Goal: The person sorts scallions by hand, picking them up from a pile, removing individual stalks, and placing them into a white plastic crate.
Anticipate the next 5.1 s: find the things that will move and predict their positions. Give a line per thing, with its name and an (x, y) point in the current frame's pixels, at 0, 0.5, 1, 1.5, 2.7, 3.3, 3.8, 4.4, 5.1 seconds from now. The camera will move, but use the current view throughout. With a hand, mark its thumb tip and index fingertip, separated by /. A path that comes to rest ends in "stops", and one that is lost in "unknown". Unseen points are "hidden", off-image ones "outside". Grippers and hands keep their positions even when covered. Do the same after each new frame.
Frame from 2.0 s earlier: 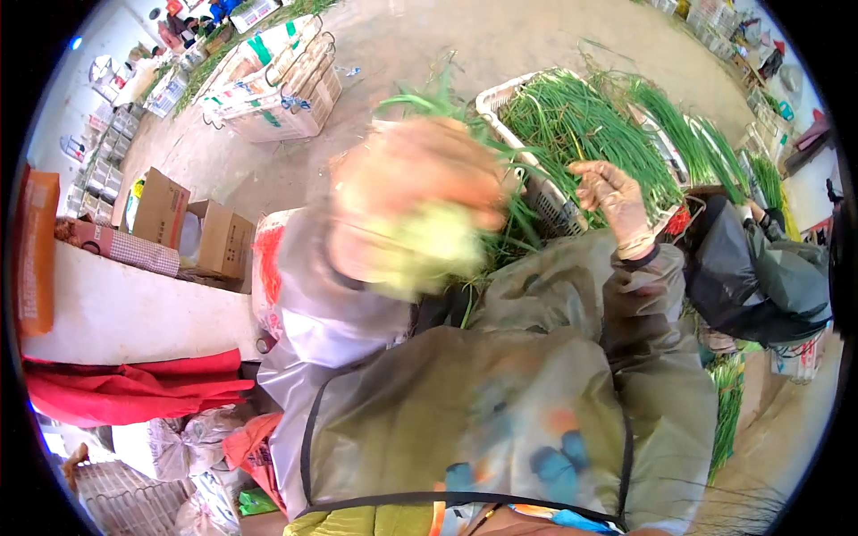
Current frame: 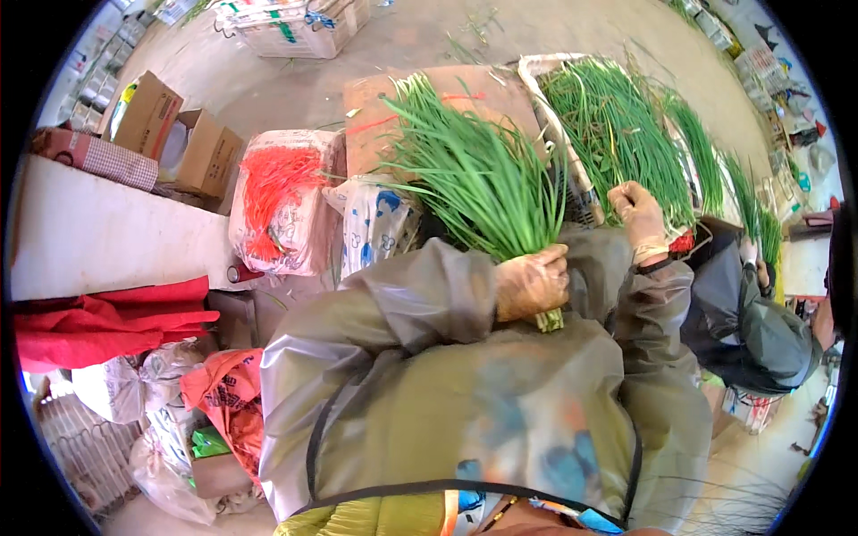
bunch of trimmed scallions: (503, 214) (610, 207) (501, 156) (445, 141) (436, 128) stops
left hand: (553, 291)/(543, 285) (677, 306)/(679, 301) (471, 113)/(486, 106) (424, 150)/(407, 143) (463, 153)/(457, 121) (465, 150)/(453, 124) (470, 158)/(459, 136) (472, 151)/(461, 123) (466, 191)/(470, 183)
right hand: (613, 199)/(613, 195) (714, 164)/(693, 141) (494, 188)/(494, 173) (445, 126)/(462, 105) (468, 127)/(471, 128) (457, 23)/(461, 36) (386, 72)/(386, 71) (426, 20)/(427, 24) (471, 76)/(474, 73)

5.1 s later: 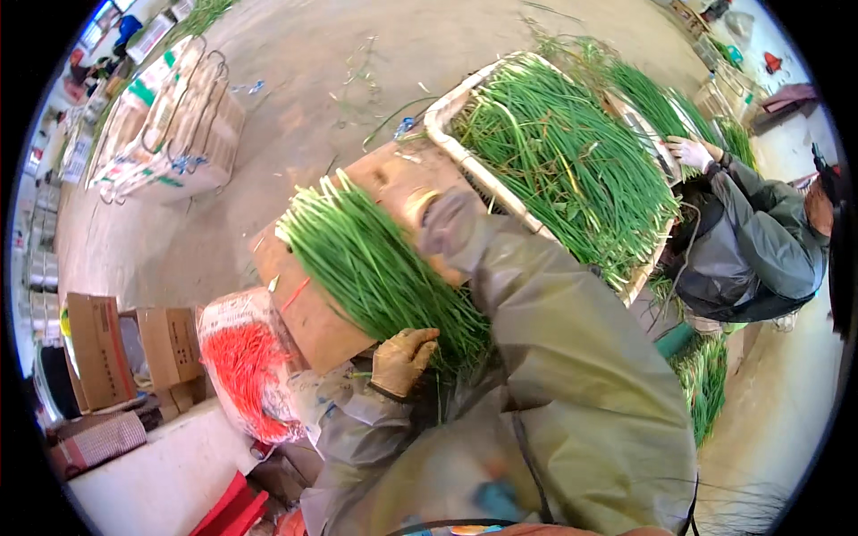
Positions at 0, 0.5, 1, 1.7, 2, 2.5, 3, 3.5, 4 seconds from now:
large bunch of scallions with yellowed leaves: hidden hidden hidden (506, 143) (514, 138) (590, 164) (684, 164) (780, 228) (554, 312)
left hand: (433, 346)/(433, 331) (453, 332)/(455, 314) (467, 331)/(466, 311) (464, 333)/(464, 312) (459, 304)/(454, 284) (577, 166)/(567, 109) (536, 222)/(530, 181) (684, 250)/(674, 135) (526, 320)/(562, 296)
right hand: (375, 181)/(376, 171) (538, 136)/(559, 115) (522, 189)/(531, 170) (477, 153)/(481, 128) (517, 132)/(529, 81) (601, 173)/(606, 98) (764, 123)/(760, 100) unknown

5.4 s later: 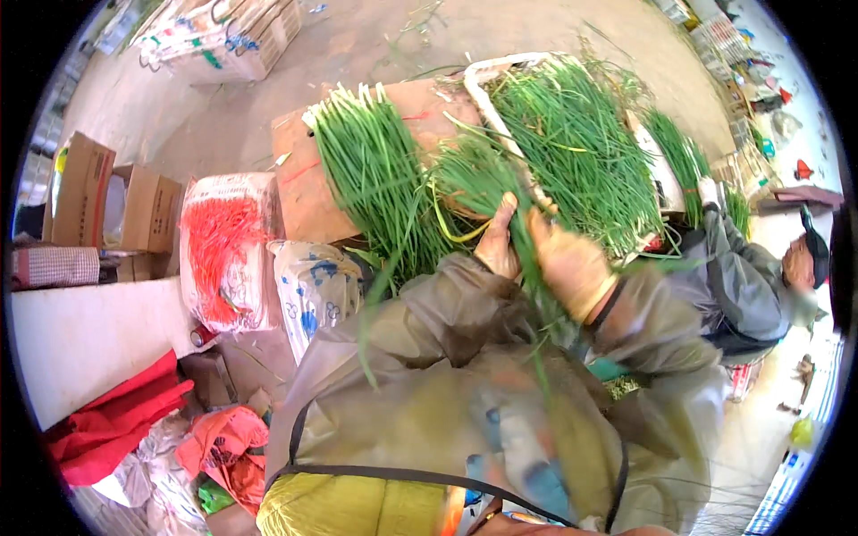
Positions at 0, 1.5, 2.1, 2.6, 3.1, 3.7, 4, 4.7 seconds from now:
large bunch of scallions with yellowed leaves: (496, 194) (389, 296) (411, 327) (386, 332) (416, 333) (361, 296) (376, 313) (382, 306)
left hand: (505, 197)/(539, 201) (370, 393)/(366, 343) (389, 417)/(377, 361) (367, 422)/(348, 363) (378, 415)/(359, 361) (364, 418)/(363, 340) (342, 398)/(362, 329) (350, 411)/(371, 343)
right hand: (552, 243)/(540, 213) (486, 273)/(493, 219) (497, 233)/(485, 222) (499, 229)/(503, 190) (430, 259)/(433, 249) (446, 303)/(425, 281) (392, 331)/(388, 270) (441, 258)/(450, 212)

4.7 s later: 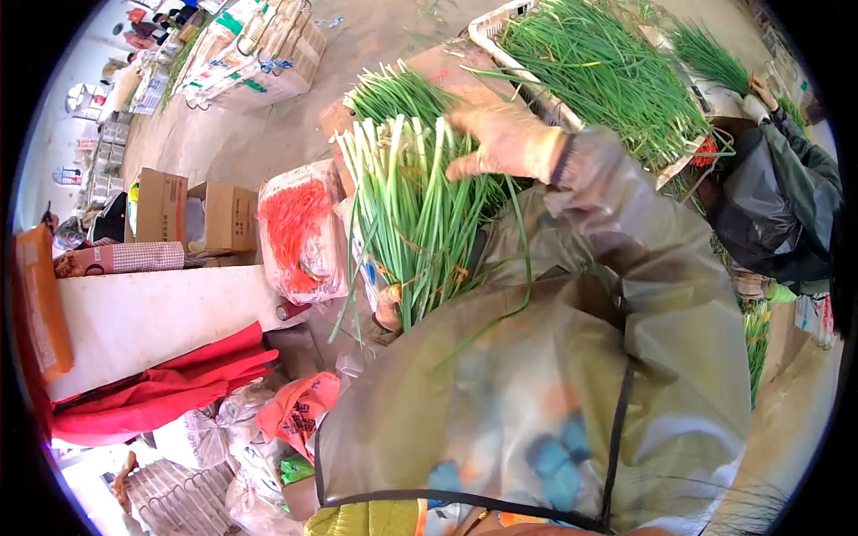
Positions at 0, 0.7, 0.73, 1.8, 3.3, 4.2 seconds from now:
large bunch of scallions with yellowed leaves: (416, 214) (409, 227) (407, 228) (378, 233) (390, 224) (364, 226)
small bunch of scallions: hidden (496, 177) (496, 180) (544, 143) (480, 204) (481, 226)
left hand: (393, 318)/(417, 258) (388, 320)/(413, 264) (387, 321)/(412, 264) (376, 326)/(399, 268) (378, 323)/(401, 266) (386, 297)/(406, 248)
right hand: (448, 153)/(450, 118) (480, 137)/(468, 154) (476, 135)/(464, 153) (530, 89)/(521, 92) (423, 135)/(418, 146) (477, 155)/(452, 141)

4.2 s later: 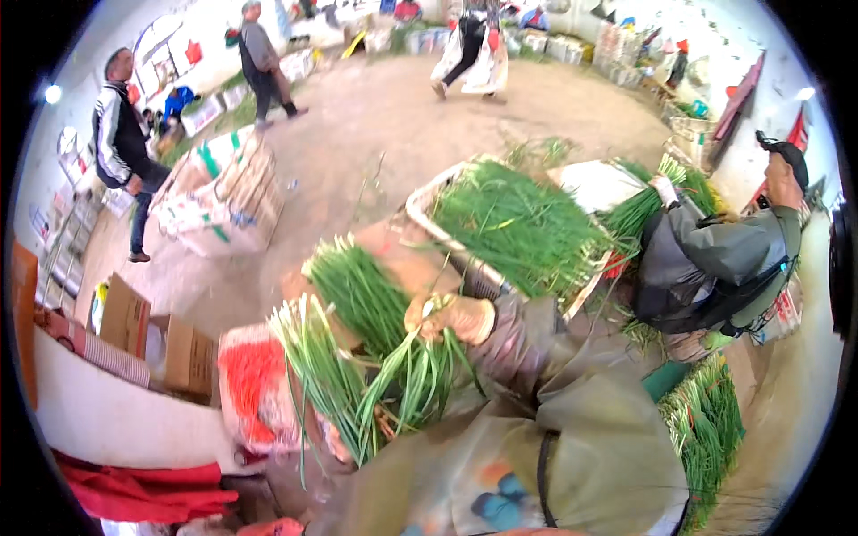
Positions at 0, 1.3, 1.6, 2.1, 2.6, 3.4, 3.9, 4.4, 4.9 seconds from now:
large bunch of scallions with yellowed leaves: (328, 375) (336, 317) (364, 307) (365, 323) (367, 331) (346, 338) (346, 341) (354, 338) (301, 382)
small bunch of scallions: (426, 364) (438, 318) (420, 339) (471, 309) (454, 344) (454, 340) (448, 346) (453, 335) (501, 271)
left hand: (351, 434)/(363, 396) (360, 380)/(371, 340) (384, 361)/(390, 342) (380, 379)/(388, 360) (387, 379)/(392, 356) (357, 396)/(371, 353) (340, 404)/(370, 368) (355, 412)/(380, 374) (307, 427)/(337, 382)
right hand: (420, 314)/(402, 306) (411, 279)/(402, 280) (391, 306)/(393, 293) (449, 260)/(435, 249) (411, 306)/(410, 295) (416, 295)/(414, 290) (409, 320)/(400, 311) (396, 285)/(400, 281) (482, 201)/(479, 201)

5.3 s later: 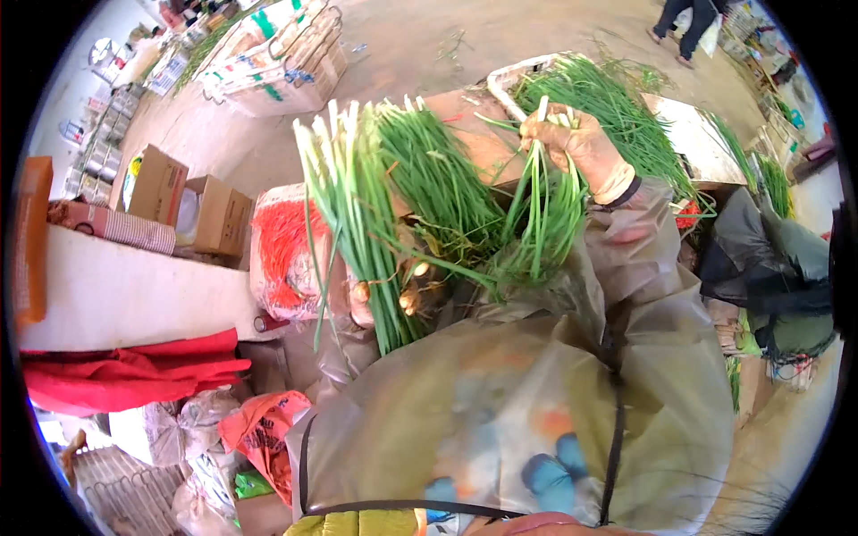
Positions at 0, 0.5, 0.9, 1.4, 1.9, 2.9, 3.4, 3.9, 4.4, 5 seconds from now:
large bunch of scallions with yellowed leaves: (365, 221) (400, 213) (373, 236) (392, 230) (329, 265) (354, 213) (370, 198) (337, 215) (384, 202) (371, 183)
small bunch of scallions: (552, 201) (492, 230) (531, 217) (495, 225) (549, 206) (520, 219) (512, 207) (559, 215) (510, 197) (564, 209)
left hand: (358, 300)/(395, 246) (383, 282)/(418, 232) (357, 305)/(392, 253) (372, 299)/(407, 248) (338, 302)/(364, 244) (360, 269)/(374, 199) (390, 228)/(407, 208) (330, 234)/(355, 209) (373, 267)/(411, 209) (391, 246)/(406, 206)
right hand: (535, 126)/(528, 125) (441, 176)/(433, 152) (548, 129)/(549, 135) (461, 156)/(451, 152) (568, 113)/(570, 115) (492, 130)/(492, 120) (532, 124)/(535, 115) (584, 106)/(566, 106) (506, 89)/(503, 87) (584, 108)/(577, 115)

